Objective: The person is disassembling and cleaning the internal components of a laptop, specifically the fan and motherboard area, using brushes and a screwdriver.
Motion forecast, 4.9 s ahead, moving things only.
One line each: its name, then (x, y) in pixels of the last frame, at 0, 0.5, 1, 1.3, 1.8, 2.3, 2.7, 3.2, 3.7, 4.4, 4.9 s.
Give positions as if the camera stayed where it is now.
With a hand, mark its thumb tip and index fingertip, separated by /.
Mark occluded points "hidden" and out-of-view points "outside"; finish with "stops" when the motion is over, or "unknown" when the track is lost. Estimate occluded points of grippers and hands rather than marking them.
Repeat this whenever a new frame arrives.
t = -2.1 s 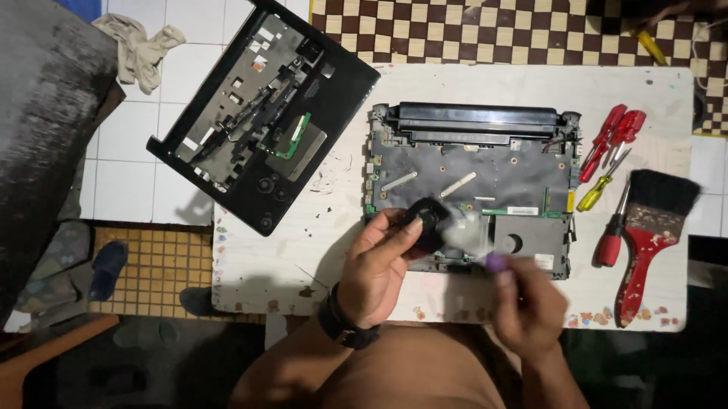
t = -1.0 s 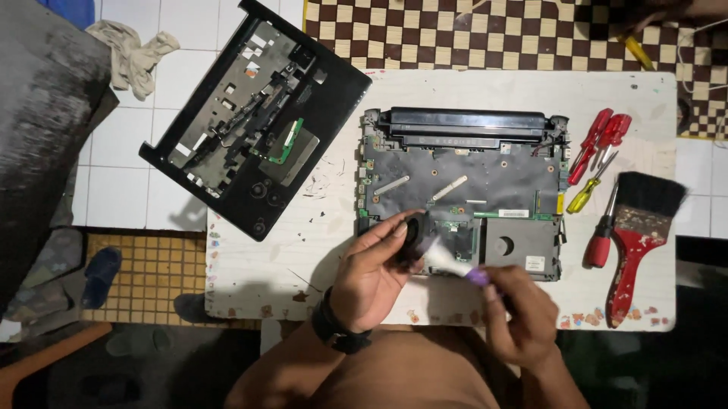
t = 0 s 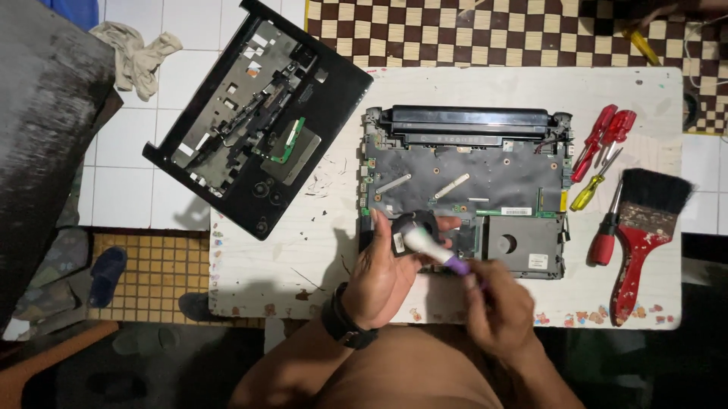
small black laptop cooling fan: (413, 232) (414, 230) (408, 223) (411, 228) (407, 233) (402, 236) (395, 243) (390, 245) (385, 236) (388, 248) (386, 227)
purple and white toothbrush: (454, 264) (475, 256) (447, 276) (453, 265) (481, 252) (441, 278) (440, 281) (455, 264) (465, 260) (454, 270) (445, 266)
left hand: (375, 213)/(443, 224) (378, 213)/(443, 217) (367, 206)/(441, 215) (378, 215)/(444, 219) (368, 217)/(432, 220) (365, 241)/(420, 223) (393, 286)/(413, 219) (359, 240)/(409, 236) (367, 215)/(396, 233) (381, 218)/(417, 242) (372, 207)/(399, 219)
right hand: (471, 283)/(466, 267) (488, 273)/(481, 258) (462, 295)/(453, 280) (469, 287)/(463, 275) (491, 272)/(484, 253) (457, 294)/(452, 281) (461, 297)/(452, 284) (471, 281)/(462, 268) (480, 279)/(471, 269) (469, 285)/(459, 271) (464, 283)/(459, 271)

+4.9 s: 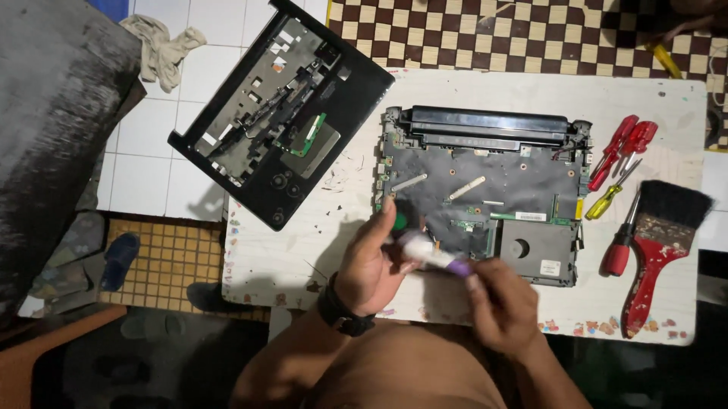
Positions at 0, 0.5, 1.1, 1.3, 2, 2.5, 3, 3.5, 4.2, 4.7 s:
small black laptop cooling fan: (402, 223) (418, 225) (423, 216) (420, 227) (415, 221) (408, 217) (403, 212) (404, 223) (409, 245) (461, 269)
purple and white toothbrush: (456, 266) (450, 276) (471, 270) (477, 256) (470, 278) (455, 275) (450, 279) (468, 277) (478, 249) (520, 247)
left hand: (389, 203)/(415, 216) (407, 218)/(403, 233) (412, 217)/(403, 231) (413, 223)/(426, 217) (404, 220)/(417, 205) (400, 216)/(406, 200) (395, 212)/(400, 195) (397, 221)/(414, 205) (416, 232)/(450, 218) (445, 264)/(455, 239)
right hand: (474, 283)/(471, 272) (465, 291)/(460, 276) (484, 281)/(480, 269) (489, 272)/(486, 258) (487, 297)/(474, 282) (468, 296)/(450, 288) (462, 299)/(447, 286) (481, 300)/(466, 277) (488, 270)/(482, 251) (481, 266)/(482, 252)

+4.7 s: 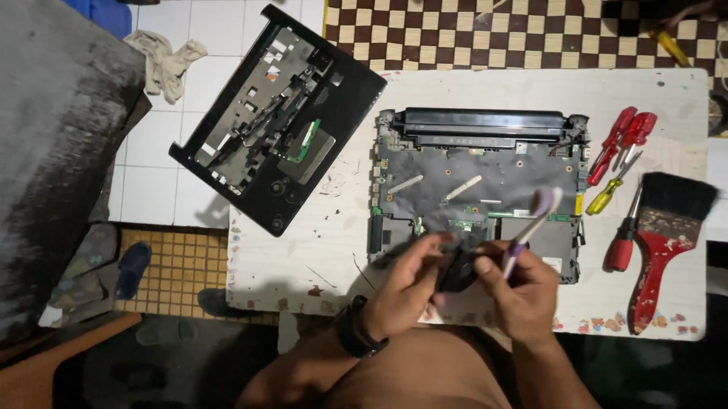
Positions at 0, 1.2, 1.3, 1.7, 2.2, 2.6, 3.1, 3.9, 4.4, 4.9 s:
small black laptop cooling fan: (460, 268) (415, 224) (390, 208) (285, 162) (278, 177) stops
purple and white toothbrush: (518, 244) (516, 249) (518, 252) (521, 261) (519, 262) (520, 261) (563, 259) (525, 254) (509, 270) (500, 287)
left hand: (442, 263)/(453, 238) (400, 232)/(405, 229) (373, 219)/(380, 212) (272, 172)/(262, 158) (266, 179)/(262, 174) (284, 195)/(260, 172) (378, 272)/(356, 228) (407, 302)/(389, 268) (417, 313)/(390, 269) (419, 309)/(390, 266)
right hand: (479, 264)/(480, 250) (542, 258)/(537, 245) (541, 258)/(536, 247) (543, 263)/(536, 253) (541, 263)/(534, 253) (542, 262)/(533, 251) (556, 277)/(578, 263) (543, 289)/(539, 261) (530, 310)/(524, 282) (519, 321)/(522, 315)

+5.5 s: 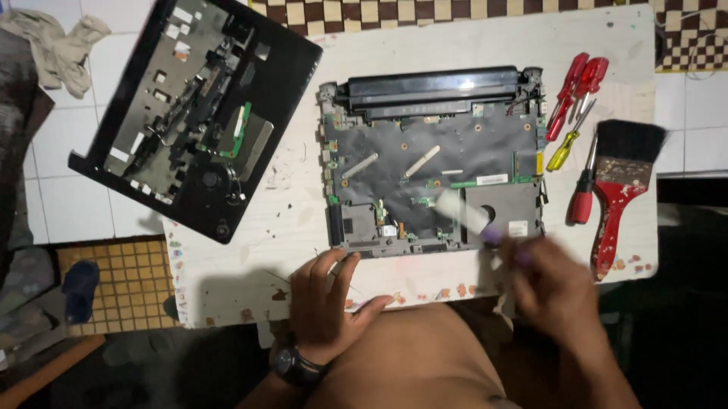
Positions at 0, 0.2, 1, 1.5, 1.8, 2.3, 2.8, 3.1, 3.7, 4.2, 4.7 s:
purple and white toothbrush: (490, 233) (471, 232) (482, 144) (475, 131) (469, 118) (422, 109) (387, 121) (390, 128) (394, 151) (390, 152) (378, 164)
right hand: (519, 271)/(513, 259) (505, 273)/(491, 256) (508, 189)/(495, 150) (504, 163)/(488, 131) (511, 144)/(485, 116) (447, 124)/(426, 103) (421, 138)/(397, 115) (433, 145)/(402, 124) (434, 170)/(410, 151) (428, 163)/(401, 146) (409, 168)/(385, 159)

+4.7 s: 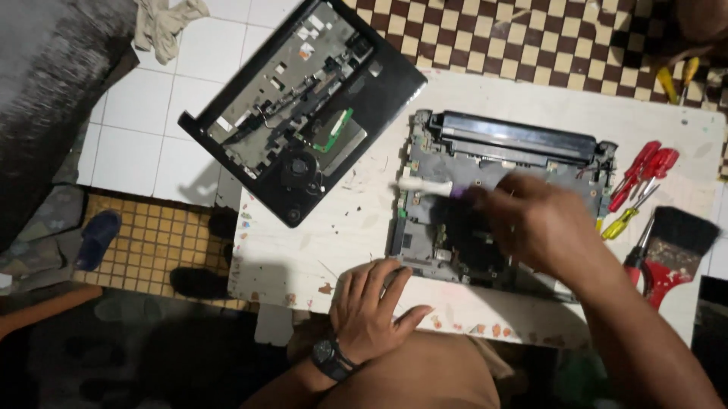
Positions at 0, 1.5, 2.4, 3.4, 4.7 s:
purple and white toothbrush: (457, 192) (435, 309) (535, 306) (571, 306) (611, 259)
left hand: (432, 305)/(410, 272) (395, 289)/(400, 272) (408, 288)/(404, 277) stops
right hand: (486, 203)/(466, 189) (457, 355)/(445, 309) (572, 354)/(552, 306) (603, 354)/(588, 309) (633, 306)/(629, 262)

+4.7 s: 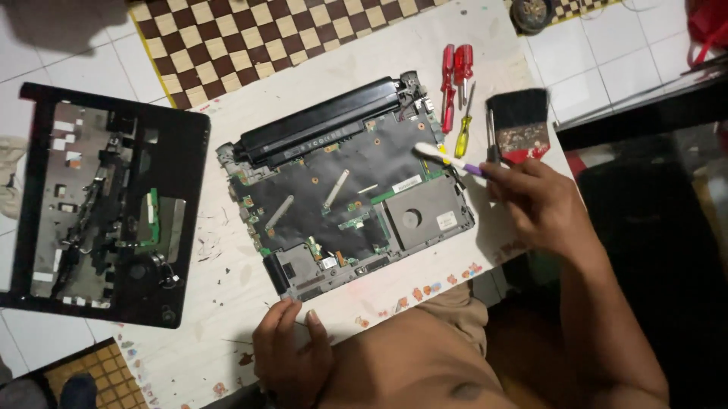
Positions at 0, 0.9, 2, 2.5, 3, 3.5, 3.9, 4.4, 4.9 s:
purple and white toothbrush: (472, 169) (491, 134) (472, 119) (482, 169) (478, 191) (494, 160) (466, 168) (423, 172) (392, 147)
right hand: (511, 199)/(484, 165) (511, 157)/(486, 119) (494, 142)/(478, 117) (506, 184)/(489, 165) (512, 207)/(492, 185) (516, 184)/(504, 157) (498, 202)/(478, 167) (464, 207)/(429, 177) (445, 184)/(402, 141)

